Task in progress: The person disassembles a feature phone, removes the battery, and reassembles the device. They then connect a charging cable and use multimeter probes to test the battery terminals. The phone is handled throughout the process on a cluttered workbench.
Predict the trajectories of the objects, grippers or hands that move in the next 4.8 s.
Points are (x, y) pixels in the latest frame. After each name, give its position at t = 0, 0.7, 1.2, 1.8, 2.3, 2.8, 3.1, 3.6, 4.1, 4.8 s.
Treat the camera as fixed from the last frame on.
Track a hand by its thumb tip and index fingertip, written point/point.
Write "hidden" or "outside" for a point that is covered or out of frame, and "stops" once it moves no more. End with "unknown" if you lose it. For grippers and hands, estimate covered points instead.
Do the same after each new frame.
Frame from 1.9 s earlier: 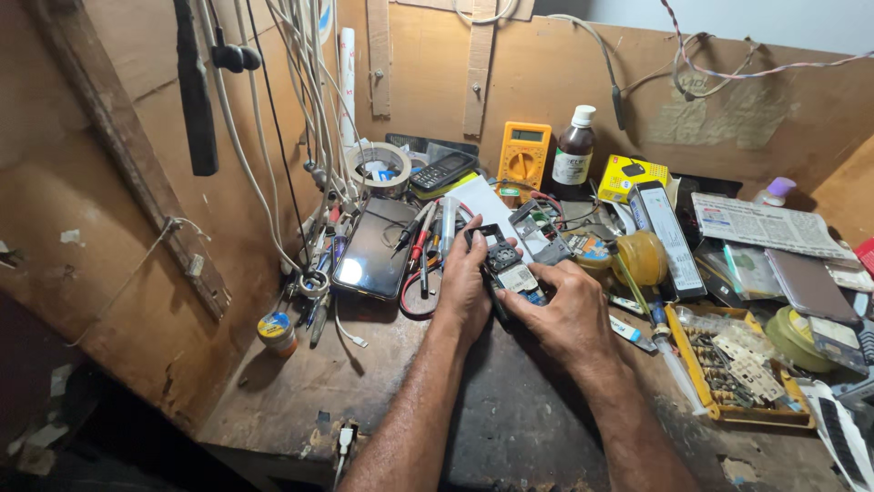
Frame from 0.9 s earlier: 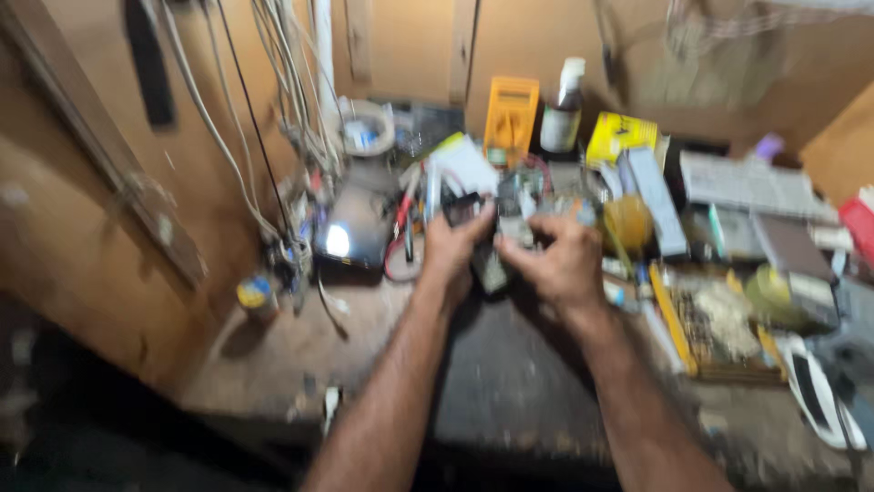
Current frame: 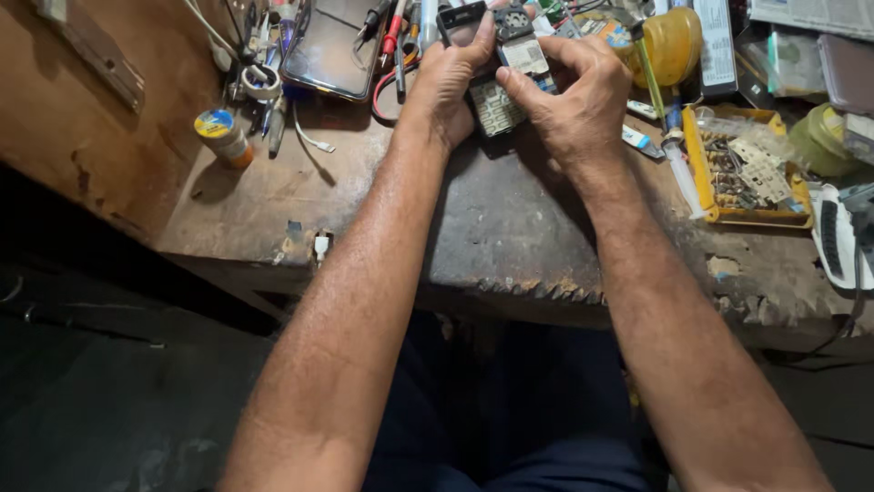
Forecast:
black feature phone body: (486, 79) (483, 80) (487, 85) (494, 67) (495, 58) (492, 60) (501, 64) (498, 58) stops
phone circuit board: (524, 55) (526, 47) (520, 44) (508, 49) (504, 50) (499, 56) stops
left hand: (491, 12)/(515, 5) (491, 16)/(507, 3) (434, 3)/outside (438, 4)/outside (437, 9)/outside (437, 5)/outside (444, 16)/(495, 6) (442, 6)/outside stops
right hand: (503, 78)/(538, 46) (508, 66)/(538, 47) (504, 68)/(540, 34) (495, 78)/(530, 38) (493, 77)/(528, 35) (489, 73)/(522, 37) (494, 82)/(529, 51) stops

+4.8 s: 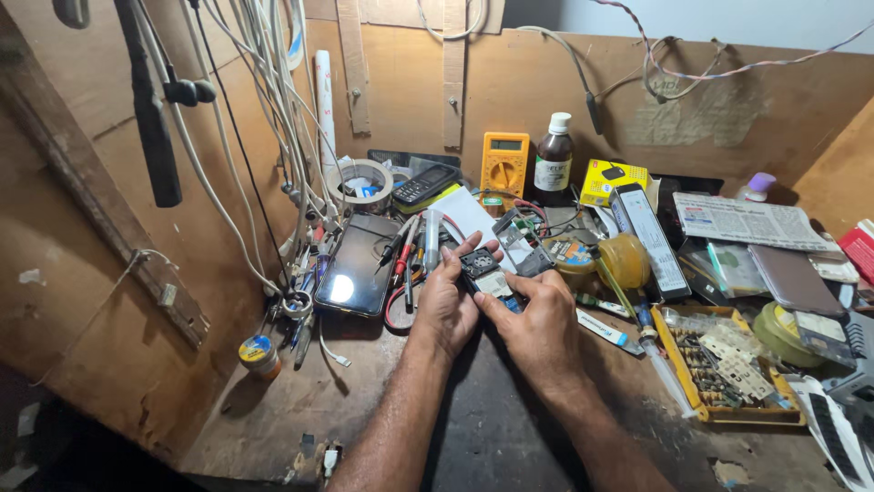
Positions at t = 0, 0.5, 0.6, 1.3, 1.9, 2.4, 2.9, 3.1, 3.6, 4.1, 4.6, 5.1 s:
black feature phone body: (489, 280) (488, 281) (489, 281) (485, 284) (477, 287) (479, 288) (480, 290) (484, 290) (487, 288) (499, 299) (499, 299) (492, 301)
left hand: (442, 244)/(480, 234) (443, 246)/(481, 236) (442, 246)/(480, 235) (426, 244)/(463, 229) (460, 247)/(458, 235) (464, 249)/(466, 236) (458, 244)/(468, 238) (457, 246)/(475, 242) (475, 261)/(477, 243) (489, 270)/(492, 251) stops
right hand: (479, 300)/(507, 275) (477, 298)/(507, 274) (475, 299)/(508, 274) (519, 277)/(511, 292) (506, 297)/(497, 309) (508, 293)/(497, 310) (505, 294)/(495, 309) (508, 292)/(498, 308) (508, 285)/(504, 301) (506, 267)/(527, 301) (543, 268)/(533, 286) (547, 250)/(547, 274)

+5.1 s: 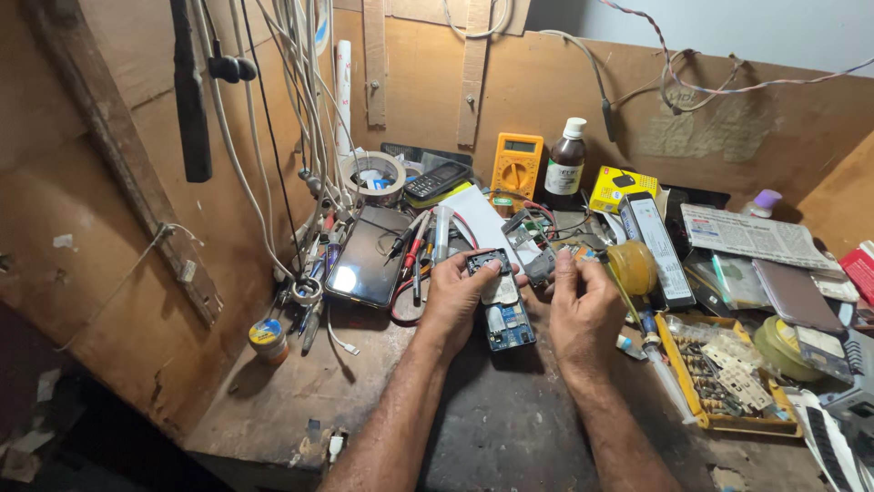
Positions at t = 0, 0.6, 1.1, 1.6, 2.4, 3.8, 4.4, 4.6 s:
black feature phone body: (501, 299) (500, 291) (506, 292) (495, 280) (495, 277) (499, 277) (475, 264) (476, 264)
phone circuit board: (501, 297) (501, 290) (507, 290) (495, 277) (495, 274) (499, 272) (474, 261) (475, 260)
black phone back frame: (529, 247) (534, 247) (560, 263) (566, 264) (580, 253) (556, 269) (505, 260) (503, 259)
left hand: (497, 263)/(501, 255) (494, 282)/(498, 254) (502, 276)/(507, 257) (503, 272)/(495, 244) (498, 280)/(483, 239) (526, 277)/(510, 242) (503, 260)/(484, 237) (504, 258)/(485, 235)
right hand: (560, 251)/(558, 276) (530, 283)/(564, 254) (549, 261)/(571, 260) (584, 253)/(598, 258) (573, 258)/(593, 260) (567, 244)/(574, 226) (504, 284)/(529, 258) (511, 284)/(521, 261)

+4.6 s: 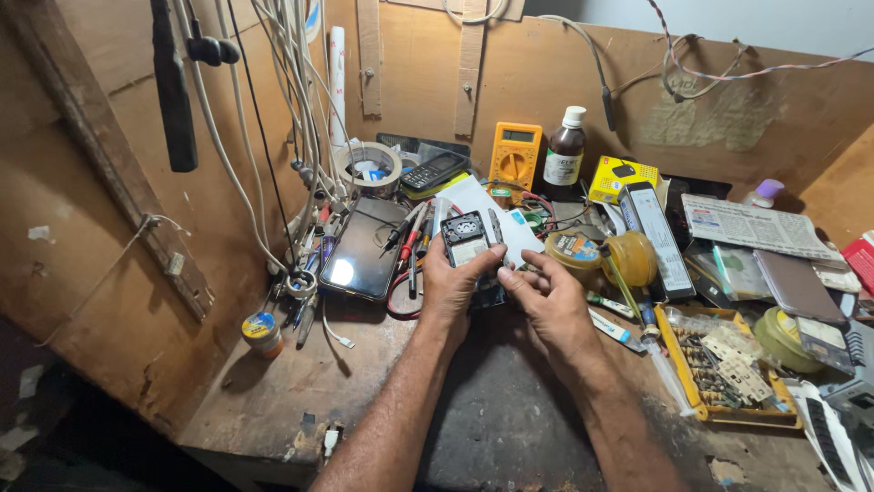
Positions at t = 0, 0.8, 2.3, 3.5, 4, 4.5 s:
black feature phone body: (471, 256) (490, 266) (493, 269) (494, 267) (494, 268) (490, 277)
black phone back frame: (498, 250) (493, 260) (494, 265) (495, 263) (495, 263) (492, 273)
left hand: (500, 249)/(480, 225) (463, 238)/(477, 219) (457, 227)/(473, 218) (459, 234)/(479, 218) (459, 235)/(480, 219) (475, 236)/(482, 227)
right hand: (507, 275)/(518, 252) (482, 291)/(521, 245) (483, 300)/(508, 249) (487, 288)/(510, 249) (486, 287)/(509, 248) (496, 274)/(521, 245)

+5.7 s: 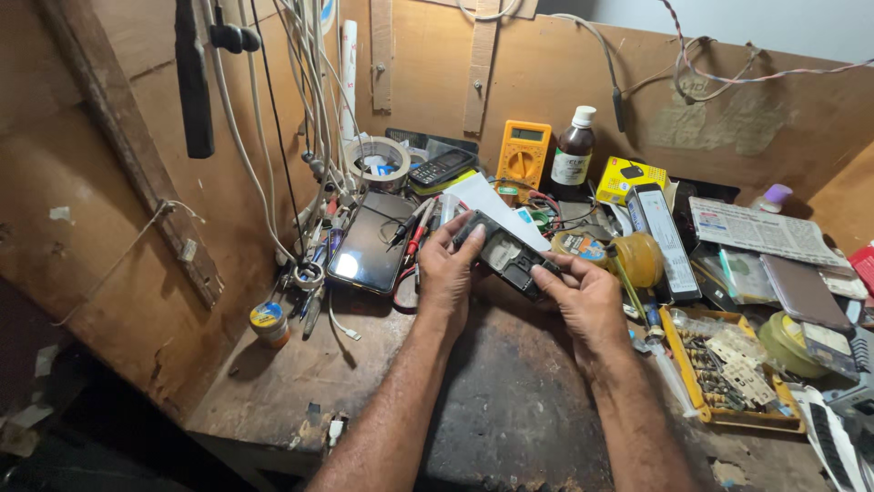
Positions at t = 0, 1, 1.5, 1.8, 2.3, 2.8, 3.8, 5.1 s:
left hand: (478, 231)/(472, 214) (488, 234)/(491, 218) (482, 230)/(490, 221) (475, 229)/(484, 228) (476, 233)/(481, 221) (492, 245)/(485, 232) (497, 252)/(481, 222) (493, 233)/(481, 240)
right hand: (536, 272)/(536, 256) (538, 277)/(544, 258) (535, 278)/(542, 258) (528, 285)/(531, 265) (533, 277)/(536, 260) (533, 273)/(532, 266) (515, 290)/(511, 262) (526, 275)/(522, 279)

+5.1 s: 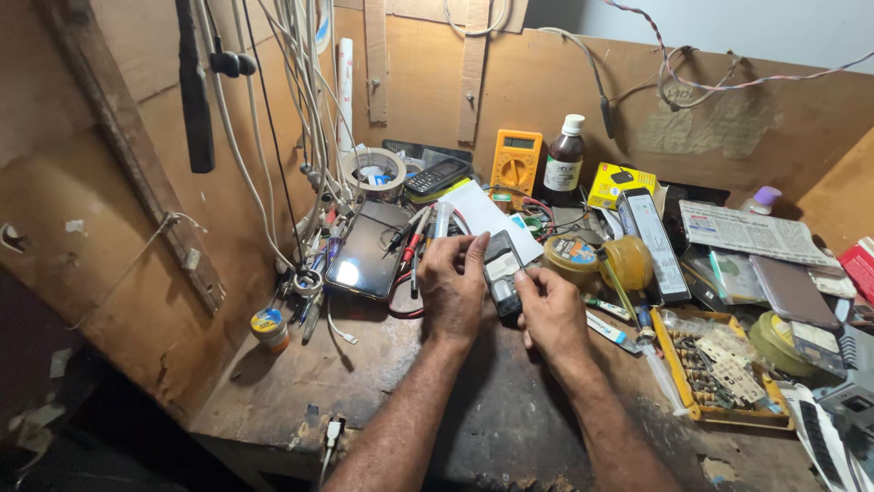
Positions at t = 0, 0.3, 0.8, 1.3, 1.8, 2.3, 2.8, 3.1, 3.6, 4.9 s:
black feature phone body: (503, 275) (502, 278) (504, 285) (497, 284) (497, 284) (506, 282) (513, 270) (502, 251) (498, 254) (497, 261)
black phone back frame: (503, 273) (502, 275) (504, 284) (497, 283) (497, 283) (506, 281) (513, 269) (502, 249) (498, 253) (497, 259)
white charging cable: (329, 447) (329, 447) (328, 452) (328, 456) (393, 423) (476, 380) (491, 375) (486, 382) (479, 390) (478, 400)
left hand: (485, 237)/(475, 244) (489, 236)/(483, 254) (507, 239)/(503, 238) outside/(297, 479) (384, 407)/(386, 427) (495, 292)/(484, 304) (520, 293)/(488, 280) (501, 271)/(493, 261) (508, 267)/(456, 230) (505, 271)/(455, 236)
right hand: (519, 278)/(517, 281) (513, 277)/(526, 271) (506, 280)/(525, 277) (511, 270)/(524, 274) (502, 278)/(493, 289) (532, 288)/(513, 295) (544, 287)/(532, 293) (547, 287)/(532, 289) (532, 295)/(537, 287) (532, 294)/(527, 306)

